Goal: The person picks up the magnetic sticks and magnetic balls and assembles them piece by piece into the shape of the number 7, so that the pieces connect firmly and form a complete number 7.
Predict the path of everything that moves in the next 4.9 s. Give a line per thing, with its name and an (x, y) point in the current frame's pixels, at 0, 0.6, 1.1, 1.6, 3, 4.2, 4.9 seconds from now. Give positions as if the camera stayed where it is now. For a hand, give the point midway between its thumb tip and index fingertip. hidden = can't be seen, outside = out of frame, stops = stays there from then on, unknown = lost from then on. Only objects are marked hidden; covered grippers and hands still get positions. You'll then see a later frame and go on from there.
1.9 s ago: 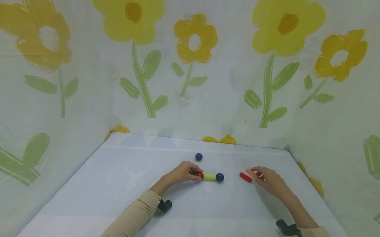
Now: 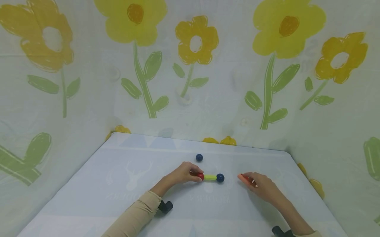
orange magnetic stick: (245, 181) (242, 182) (240, 186) (238, 187) (226, 196) (221, 192) (220, 191)
right hand: (244, 182) (242, 185) (239, 188) (237, 190) (223, 194) (221, 190) (221, 189)

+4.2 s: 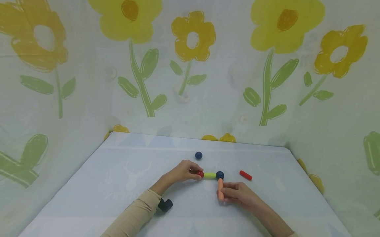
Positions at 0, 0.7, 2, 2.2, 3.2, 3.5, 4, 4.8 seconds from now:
left hand: (201, 176) (201, 175) (203, 171) (207, 178) (218, 185) stops
right hand: (220, 188) (220, 187) (218, 184) (218, 185) (218, 186) (220, 187) (225, 185) (242, 177)

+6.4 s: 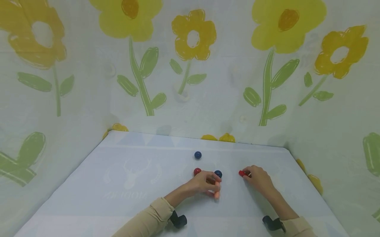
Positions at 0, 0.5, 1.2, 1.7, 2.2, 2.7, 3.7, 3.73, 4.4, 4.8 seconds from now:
red magnetic stick: (244, 174) (243, 174) (243, 175) (239, 177) (234, 178) (231, 181) (230, 191) (230, 192) (226, 207) (223, 209)
right hand: (244, 176) (244, 177) (243, 178) (237, 180) (233, 181) (230, 184) (225, 193) (224, 194) (223, 207) (220, 209)

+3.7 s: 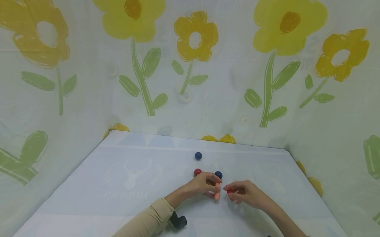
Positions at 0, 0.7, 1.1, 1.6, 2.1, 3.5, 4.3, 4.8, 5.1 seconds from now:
red magnetic stick: (230, 193) (227, 207) (223, 210) (220, 210) (218, 209) stops
right hand: (225, 194) (223, 207) (221, 209) (218, 209) (216, 210) (222, 188) (213, 176) (210, 170) (208, 167)

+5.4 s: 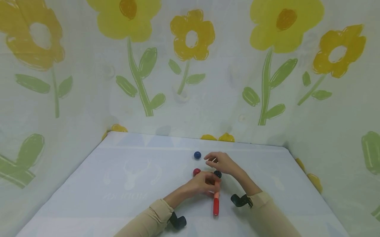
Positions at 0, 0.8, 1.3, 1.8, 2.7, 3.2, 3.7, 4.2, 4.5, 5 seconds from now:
dark blue magnetic ball: (197, 155) (197, 155) (200, 156) (201, 155) (203, 155) (208, 153) (212, 153) (216, 155) (219, 158) (223, 163)
right hand: (204, 162) (199, 154) (198, 159) (199, 157) (201, 158) (205, 156) (209, 156) (213, 159) (216, 162) (220, 167)

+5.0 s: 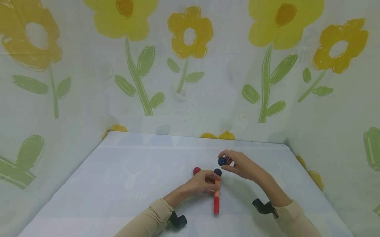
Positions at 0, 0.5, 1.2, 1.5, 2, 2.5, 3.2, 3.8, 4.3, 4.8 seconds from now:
dark blue magnetic ball: (222, 161) (224, 168) (227, 175) (230, 177) (232, 181) (230, 190) (225, 208) (220, 220) (218, 222) (216, 220)
right hand: (219, 165) (222, 172) (225, 179) (227, 181) (229, 185) (228, 194) (224, 214) (218, 227) (214, 229) (213, 226)

